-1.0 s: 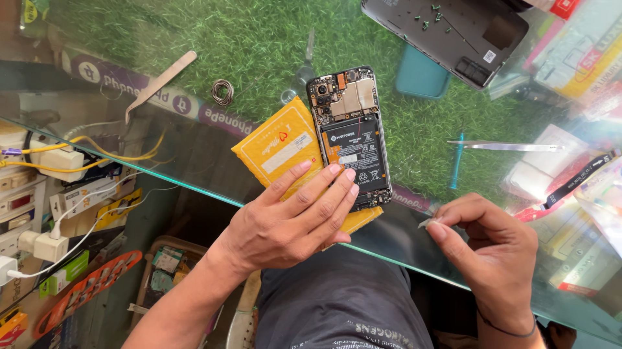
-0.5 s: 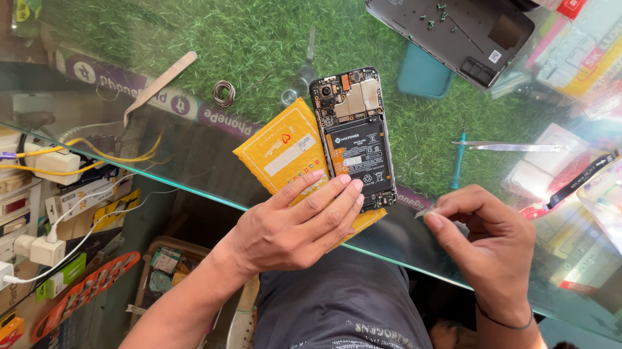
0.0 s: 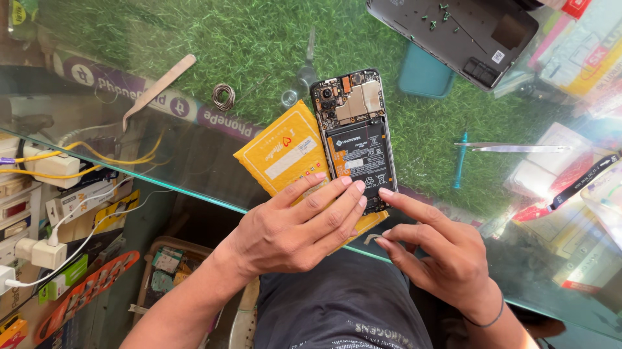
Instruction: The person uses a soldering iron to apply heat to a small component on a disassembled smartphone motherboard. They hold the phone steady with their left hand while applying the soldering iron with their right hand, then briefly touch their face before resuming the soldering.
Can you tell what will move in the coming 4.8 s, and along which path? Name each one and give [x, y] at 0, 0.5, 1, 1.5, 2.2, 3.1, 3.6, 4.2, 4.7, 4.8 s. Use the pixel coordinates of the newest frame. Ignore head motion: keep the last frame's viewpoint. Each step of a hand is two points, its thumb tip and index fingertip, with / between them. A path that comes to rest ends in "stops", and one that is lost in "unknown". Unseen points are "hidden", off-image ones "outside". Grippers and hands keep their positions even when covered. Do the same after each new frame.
small piece of translucent tape: [372, 238] [369, 241] [443, 210] [401, 201] [384, 198] [371, 200] [386, 200] [362, 191] stops
left hand: [346, 228]/[360, 202] [346, 228]/[366, 198] [340, 224]/[361, 197] [340, 225]/[359, 196] [340, 222]/[360, 193] [340, 224]/[355, 200] [337, 222]/[356, 194] [331, 220]/[353, 197] [329, 217]/[346, 197] [327, 217]/[346, 195]
right hand: [382, 239]/[395, 237] [379, 242]/[390, 238] [451, 214]/[461, 208] [414, 205]/[420, 205] [400, 201]/[405, 205] [403, 226]/[376, 211] [408, 225]/[392, 211] [372, 194]/[380, 204] [370, 194]/[373, 206] [370, 194]/[372, 206]

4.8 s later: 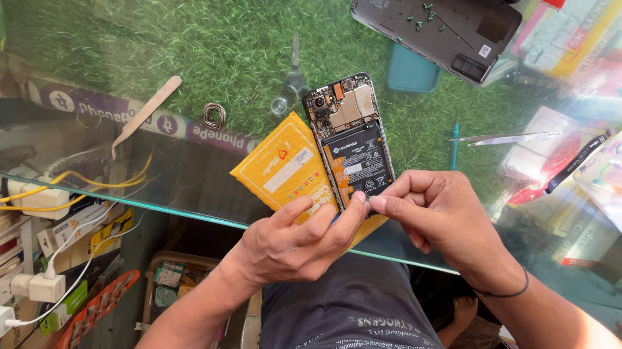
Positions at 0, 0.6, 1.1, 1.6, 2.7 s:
right hand: [382, 200]/[384, 211] [380, 199]/[389, 212] [382, 203]/[388, 214] [387, 207]/[392, 217] [402, 220]/[382, 199]

